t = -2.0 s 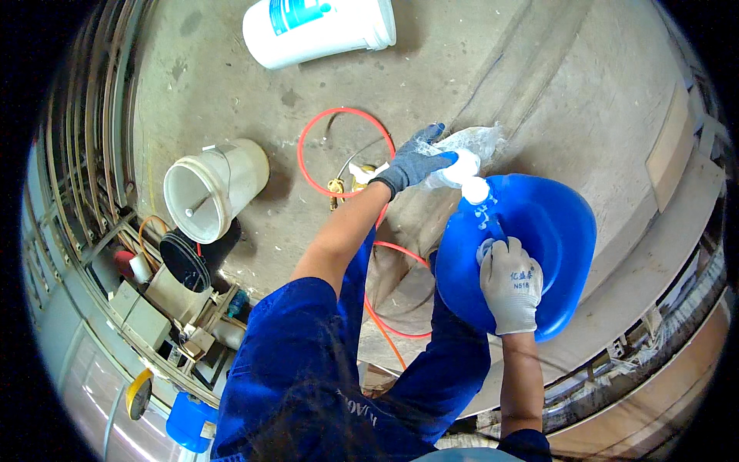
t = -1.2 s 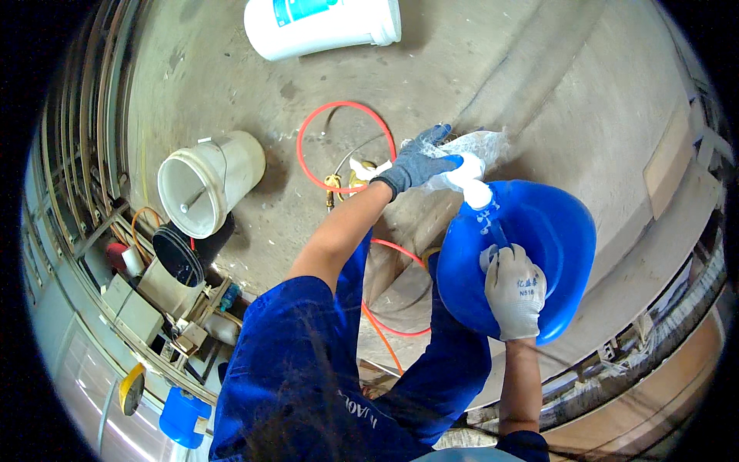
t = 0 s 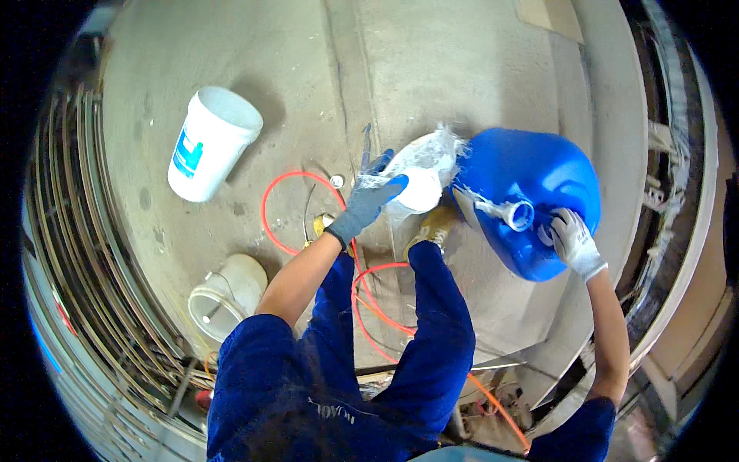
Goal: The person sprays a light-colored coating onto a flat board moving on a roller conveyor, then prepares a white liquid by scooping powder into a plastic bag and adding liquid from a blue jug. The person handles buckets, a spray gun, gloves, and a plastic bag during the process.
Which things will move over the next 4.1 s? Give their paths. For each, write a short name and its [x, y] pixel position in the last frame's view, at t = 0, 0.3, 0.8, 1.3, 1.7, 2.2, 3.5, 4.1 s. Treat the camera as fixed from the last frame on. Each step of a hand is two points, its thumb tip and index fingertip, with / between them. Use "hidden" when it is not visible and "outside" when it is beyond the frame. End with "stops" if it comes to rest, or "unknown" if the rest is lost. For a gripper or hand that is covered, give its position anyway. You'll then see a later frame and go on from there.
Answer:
blue plastic jug: [528, 196] [545, 192] stops
small whitish jug cap: [546, 233] [547, 232] [527, 212] [538, 216] [554, 222] stops
white mesh filter cloth: [418, 171] [409, 171] [390, 170] [390, 169] [393, 179] [416, 231] [420, 259] [491, 302]
spray gun with cup: [406, 203] [384, 213] [362, 218] [351, 230] [336, 263] [344, 272] [343, 316] [407, 343]
red air hose: [300, 173] [293, 177] [264, 200] [262, 222] [280, 291] [257, 252] [259, 261] [302, 327]
left hand: [403, 181]/[392, 157] [378, 184]/[375, 163] [354, 186]/[352, 164] [346, 185]/[350, 163] [338, 199]/[348, 176] [364, 222]/[365, 194] [382, 237]/[390, 196] [479, 301]/[486, 261]
right hand: [555, 233]/[554, 225] [551, 238]/[553, 229] [527, 227]/[533, 220] [538, 221]/[549, 214] [456, 222]/[446, 204] [492, 284]/[508, 253] [385, 291]/[382, 272] [390, 355]/[422, 320]

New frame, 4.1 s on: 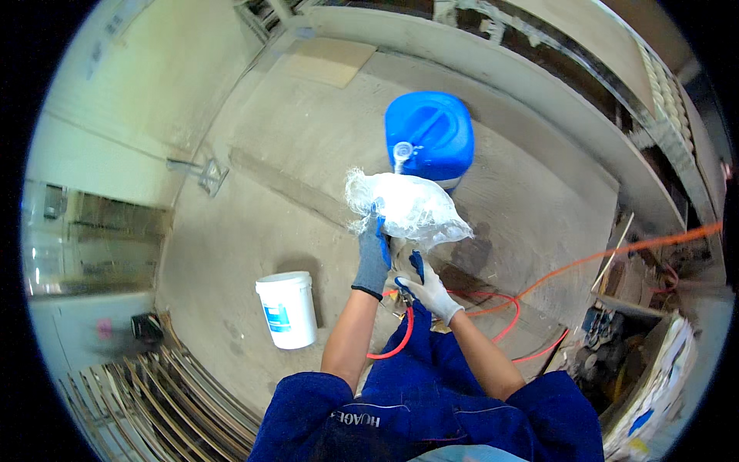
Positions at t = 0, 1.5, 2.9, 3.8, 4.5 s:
white mesh filter cloth: [406, 207] outside outside outside outside
spray gun with cup: [405, 268] outside outside outside outside
red air hose: [400, 345] outside outside outside outside
left hand: [378, 210]/[383, 200] outside outside outside outside
right hand: [399, 280]/[412, 255] outside outside outside outside

